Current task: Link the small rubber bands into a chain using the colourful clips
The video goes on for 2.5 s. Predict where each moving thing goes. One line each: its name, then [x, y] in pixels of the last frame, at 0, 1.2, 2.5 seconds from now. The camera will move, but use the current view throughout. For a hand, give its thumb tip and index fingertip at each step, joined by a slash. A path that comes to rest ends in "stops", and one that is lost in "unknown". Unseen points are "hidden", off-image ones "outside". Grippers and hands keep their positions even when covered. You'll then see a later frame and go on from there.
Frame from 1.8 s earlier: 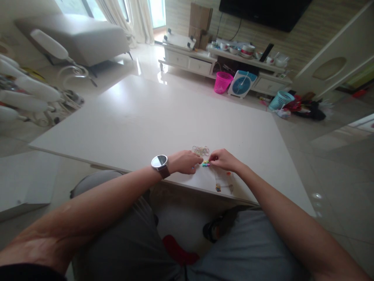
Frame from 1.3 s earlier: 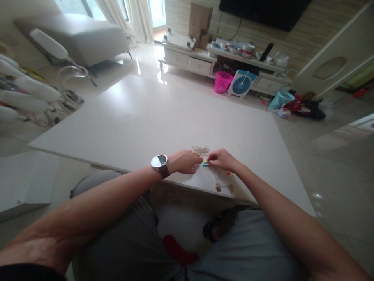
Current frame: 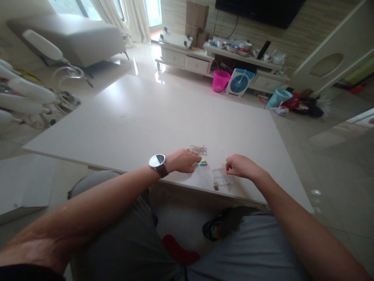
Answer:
small orange clip: [226, 173] [213, 166] hidden
left hand: [193, 167]/[196, 166] [192, 168]/[194, 167] [201, 171]/[205, 174]
right hand: [229, 171]/[228, 173] [214, 163]/[216, 165] [205, 158]/[203, 161]

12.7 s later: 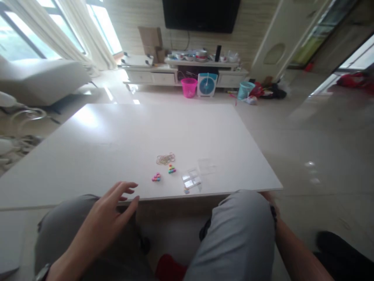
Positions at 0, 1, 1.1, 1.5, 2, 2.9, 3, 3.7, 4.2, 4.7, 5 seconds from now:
clear plastic compartment box: [192, 180] [192, 180] [192, 180] [192, 180] [191, 181] [178, 186] [178, 186] [171, 183] [170, 183] stops
left hand: [138, 198]/[136, 188] [126, 172]/[128, 169] [131, 166]/[135, 163] [144, 162]/[149, 162] [138, 177]/[143, 177] [146, 182]/[149, 184] [146, 183]/[149, 184] [144, 181]/[147, 183] [150, 168]/[153, 169] [162, 159]/[166, 158] [161, 159]/[164, 158]

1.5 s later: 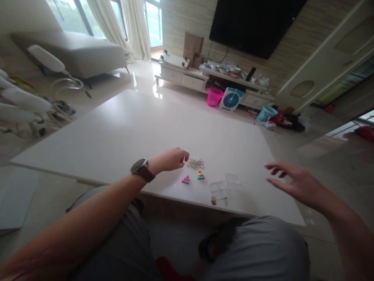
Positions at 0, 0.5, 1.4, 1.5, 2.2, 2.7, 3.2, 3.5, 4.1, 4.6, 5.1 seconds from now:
clear plastic compartment box: [219, 192] [218, 193] [205, 194] [205, 194] [200, 189] stops
left hand: [184, 162]/[187, 163] [174, 175]/[177, 176] [181, 182]/[181, 184] [181, 183]/[182, 184] [177, 181]/[179, 183] [184, 169]/[184, 170] [192, 163]/[194, 163] [191, 163]/[192, 162] [184, 159]/[186, 159] [187, 164]/[189, 161] [183, 165]/[181, 166]
right hand: [270, 180]/[267, 169] [228, 203]/[211, 184] [209, 195]/[205, 184] [209, 194]/[205, 185] [204, 189]/[201, 180] [209, 190]/[208, 184] [210, 192]/[208, 187] [212, 195]/[211, 189] [212, 195]/[211, 190] [210, 196]/[209, 193] [212, 197]/[211, 194]

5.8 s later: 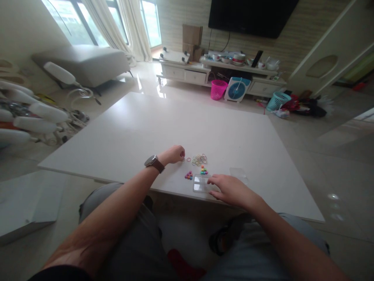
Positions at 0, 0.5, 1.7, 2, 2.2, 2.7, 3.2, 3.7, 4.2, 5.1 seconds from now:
small pale rubber band: [185, 158] [200, 162] [208, 164] [207, 165] [206, 166] [206, 165] [206, 175] stops
left hand: [182, 159]/[184, 160] [203, 164]/[202, 164] [210, 165]/[207, 164] [209, 167]/[207, 164] [209, 169]/[206, 165] [208, 168]/[205, 165] [203, 160]/[200, 160] [200, 159]/[199, 159] [198, 158]/[197, 158] [197, 158]/[198, 159]
right hand: [211, 192]/[210, 188] [206, 175]/[206, 171] [208, 164]/[208, 164] [207, 167]/[208, 167] [207, 168]/[206, 168] [207, 168]/[205, 168] [210, 176]/[207, 180] stops

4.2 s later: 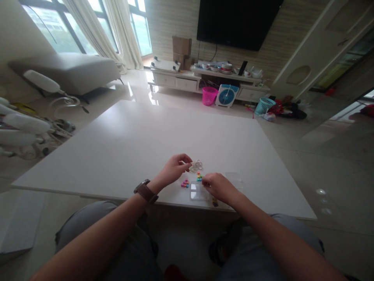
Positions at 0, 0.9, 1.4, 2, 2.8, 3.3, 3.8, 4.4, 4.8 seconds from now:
left hand: [193, 165]/[192, 164] [192, 165]/[193, 165] [185, 169]/[189, 170] [188, 170]/[190, 166] [188, 168]/[188, 169] [191, 164]/[191, 166] [185, 165]/[188, 166] [186, 167]/[190, 167] [190, 170]/[193, 172]

